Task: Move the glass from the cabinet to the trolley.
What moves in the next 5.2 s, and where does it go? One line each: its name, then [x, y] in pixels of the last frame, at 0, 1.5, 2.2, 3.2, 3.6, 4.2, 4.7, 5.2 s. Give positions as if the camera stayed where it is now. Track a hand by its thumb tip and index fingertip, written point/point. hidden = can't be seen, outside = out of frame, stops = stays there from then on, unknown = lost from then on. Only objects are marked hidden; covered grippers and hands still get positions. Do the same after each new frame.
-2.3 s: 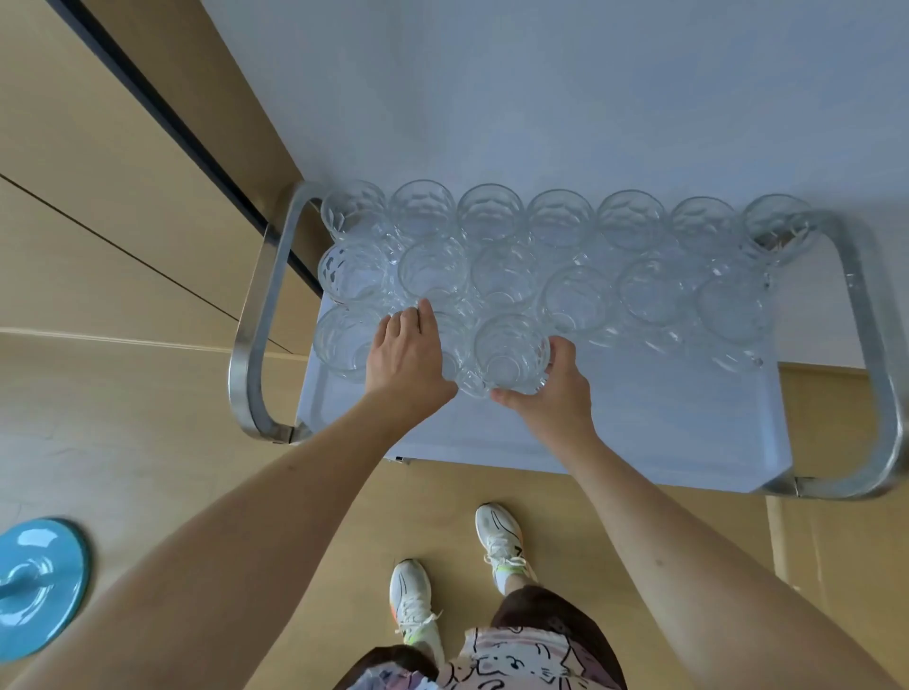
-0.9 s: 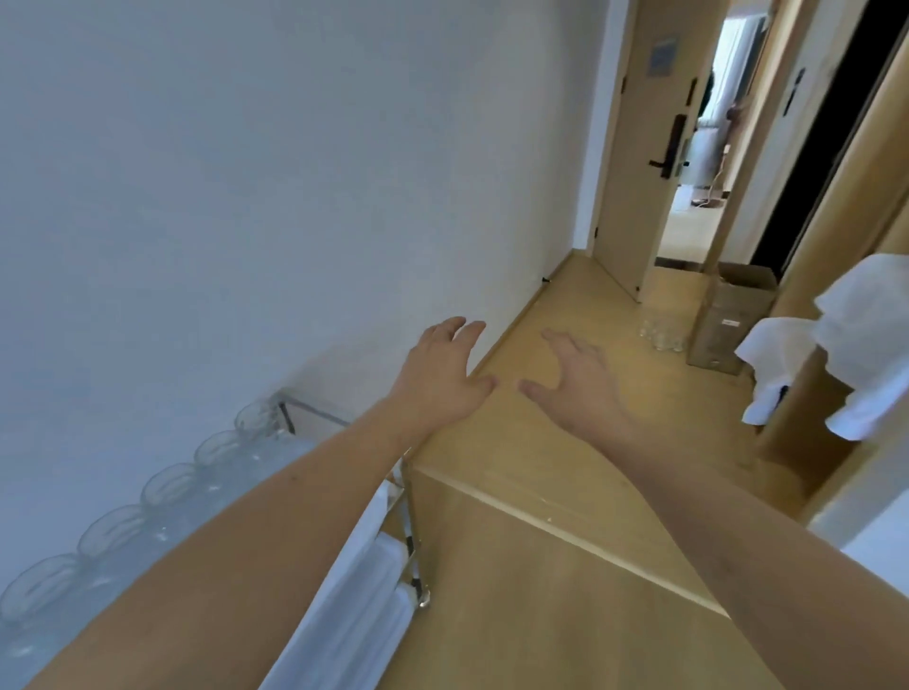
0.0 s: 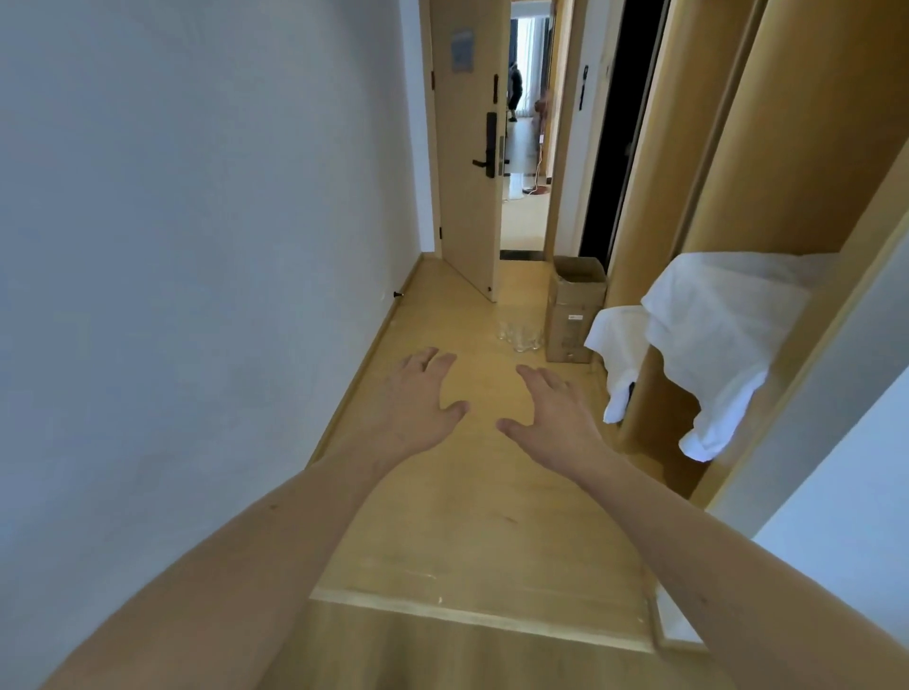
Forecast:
left hand: [467, 399]/[450, 350] [507, 267]/[500, 253] [511, 252]/[505, 244] [527, 245]/[521, 243] [528, 271]/[520, 270] [522, 328]/[512, 322] [527, 342]/[514, 331] [525, 336]/[517, 330]
right hand: [497, 418]/[521, 364] [519, 276]/[535, 263] [519, 252]/[531, 246] [537, 250]/[546, 252] [535, 276]/[542, 279] [529, 333]/[539, 334] [530, 344]/[533, 344] [528, 346]/[529, 344]

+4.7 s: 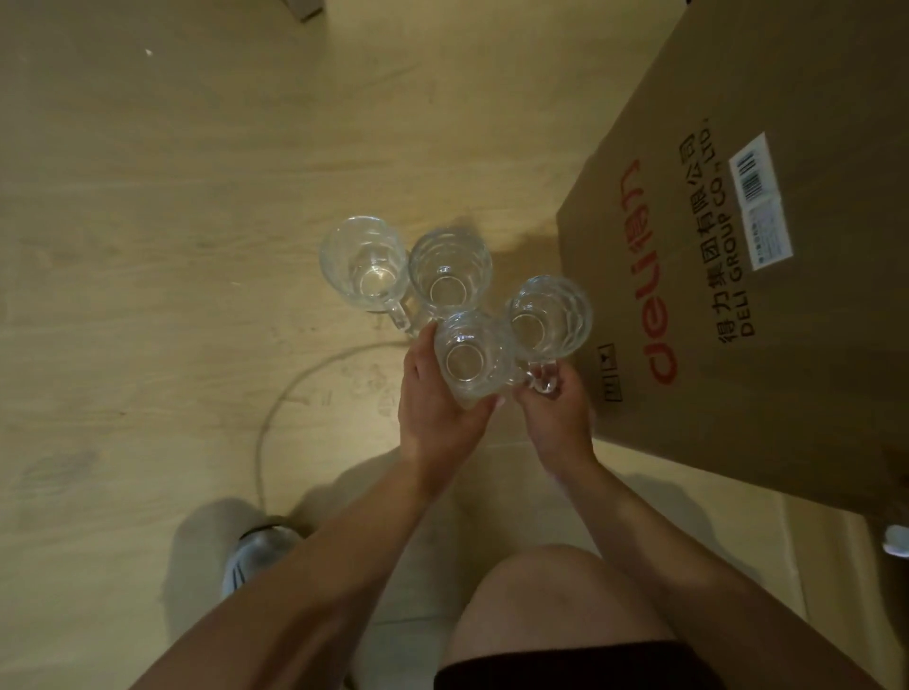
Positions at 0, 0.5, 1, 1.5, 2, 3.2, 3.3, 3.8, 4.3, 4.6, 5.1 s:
clear dimpled glass mug: [472, 354] [465, 369] [394, 372] hidden hidden hidden hidden hidden hidden hidden hidden
clear dimpled glass mug: [547, 320] [548, 331] [581, 342] hidden hidden hidden hidden hidden hidden hidden hidden
left hand: [506, 399]/[429, 323] [498, 394]/[445, 339] [428, 431]/[338, 333] unknown
right hand: [515, 382]/[528, 374] [511, 409]/[515, 389] [551, 411]/[567, 414] unknown

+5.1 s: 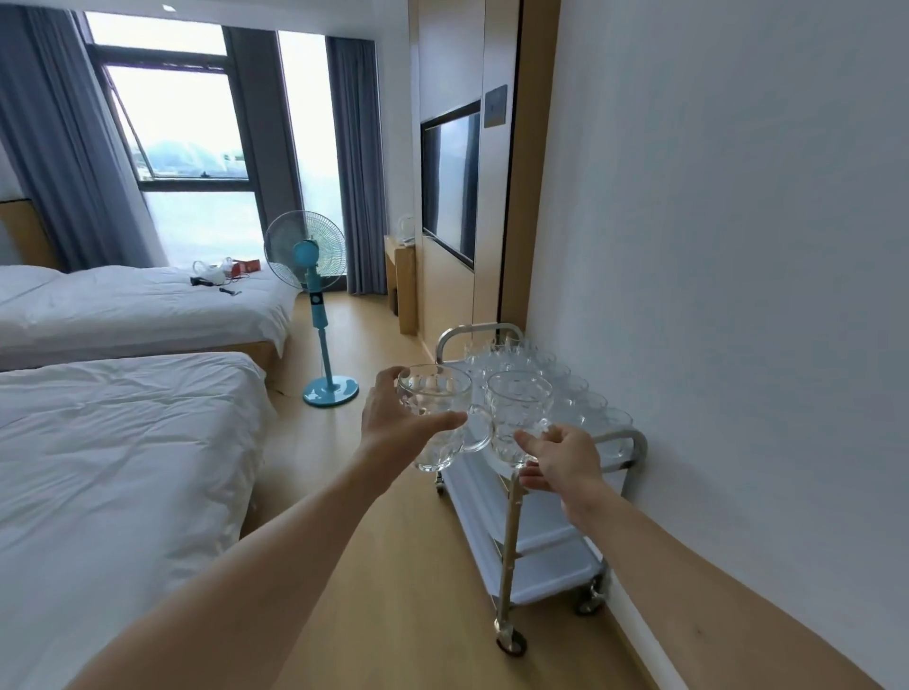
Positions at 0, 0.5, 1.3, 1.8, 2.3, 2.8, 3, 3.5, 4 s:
clear dimpled glass mug: [435, 414] [384, 384] [440, 372] [458, 373] [467, 374] [495, 393] [499, 397] [502, 392] [512, 384]
clear dimpled glass mug: [518, 414] [452, 402] [487, 391] [485, 388] [487, 392] [514, 407] [518, 409] [517, 414] [521, 407]
left hand: [466, 420]/[412, 371] [400, 387]/[375, 354] [448, 382]/[438, 360] [460, 387]/[462, 366] [462, 390]/[478, 371] [487, 409]/[500, 391] [489, 413]/[504, 394] [491, 407]/[516, 389] [500, 401]/[516, 385]
right hand: [514, 434]/[532, 444] [450, 414]/[460, 424] [483, 401]/[484, 414] [481, 407]/[482, 410] [480, 415]/[477, 414] [502, 427]/[497, 432] [504, 429]/[503, 433] [499, 420]/[536, 435] [504, 414]/[539, 422]

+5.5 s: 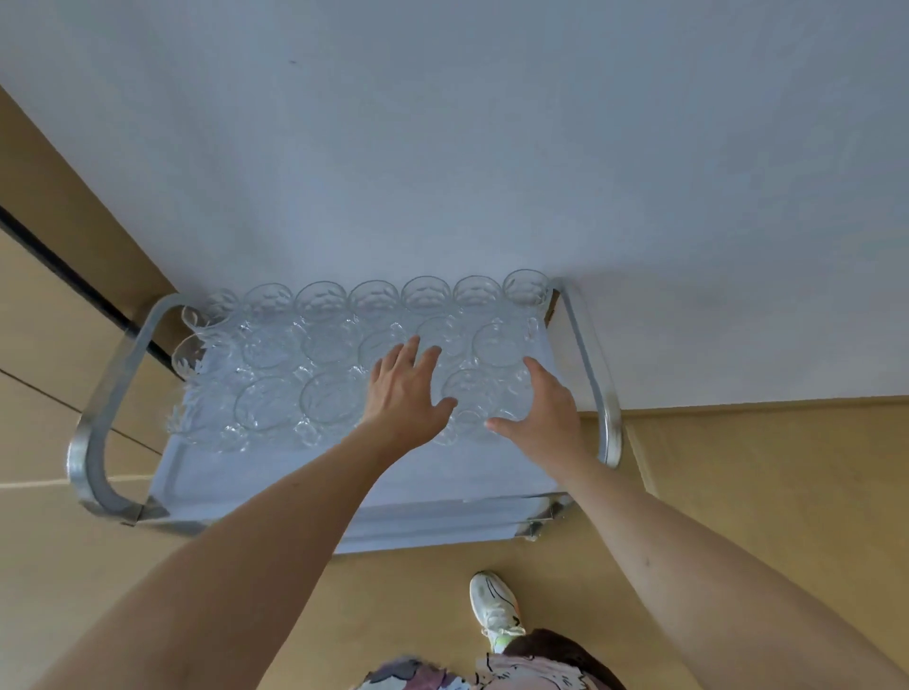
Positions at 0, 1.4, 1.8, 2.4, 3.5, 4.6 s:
left hand: [453, 396]/[432, 344] outside outside outside outside outside
right hand: [484, 419]/[528, 357] outside outside outside outside outside

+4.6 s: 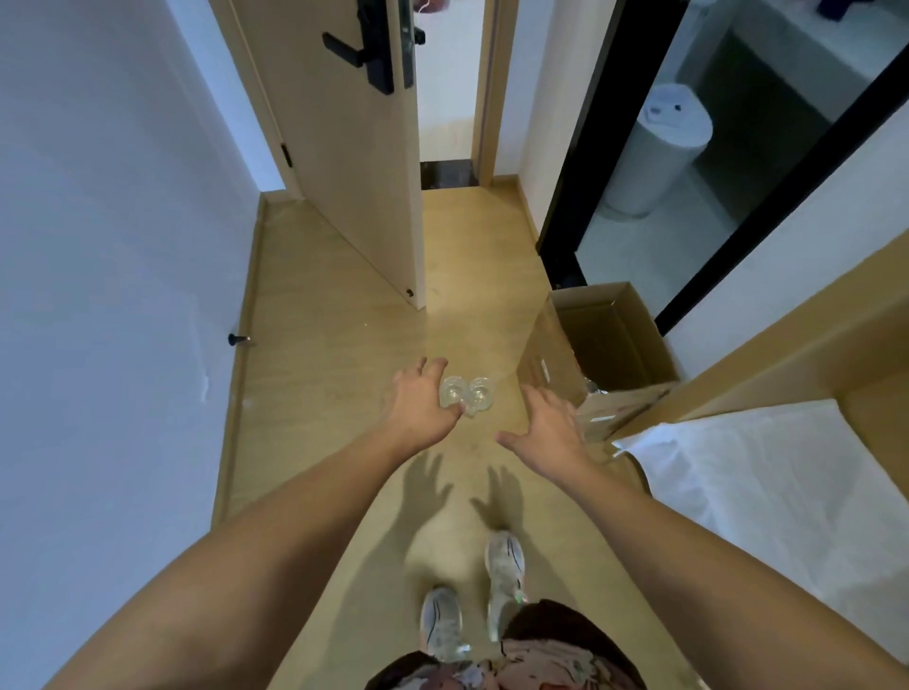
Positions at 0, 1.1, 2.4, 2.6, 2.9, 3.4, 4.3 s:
clear dimpled glass mug: [453, 393] [453, 393] [457, 395] [458, 394] [447, 394] [440, 328] outside
glass mug with red sticker: [479, 393] [479, 393] [485, 395] [488, 396] [491, 391] [494, 327] outside
left hand: [461, 403]/[439, 360] [465, 368]/[450, 351] [460, 407]/[445, 375] [460, 405]/[451, 380] [455, 402]/[439, 382] [457, 331]/[425, 310] outside
right hand: [491, 432]/[521, 386] [482, 386]/[500, 374] [469, 406]/[468, 409] [474, 407]/[474, 411] [480, 401]/[485, 408] [484, 336]/[496, 345] outside

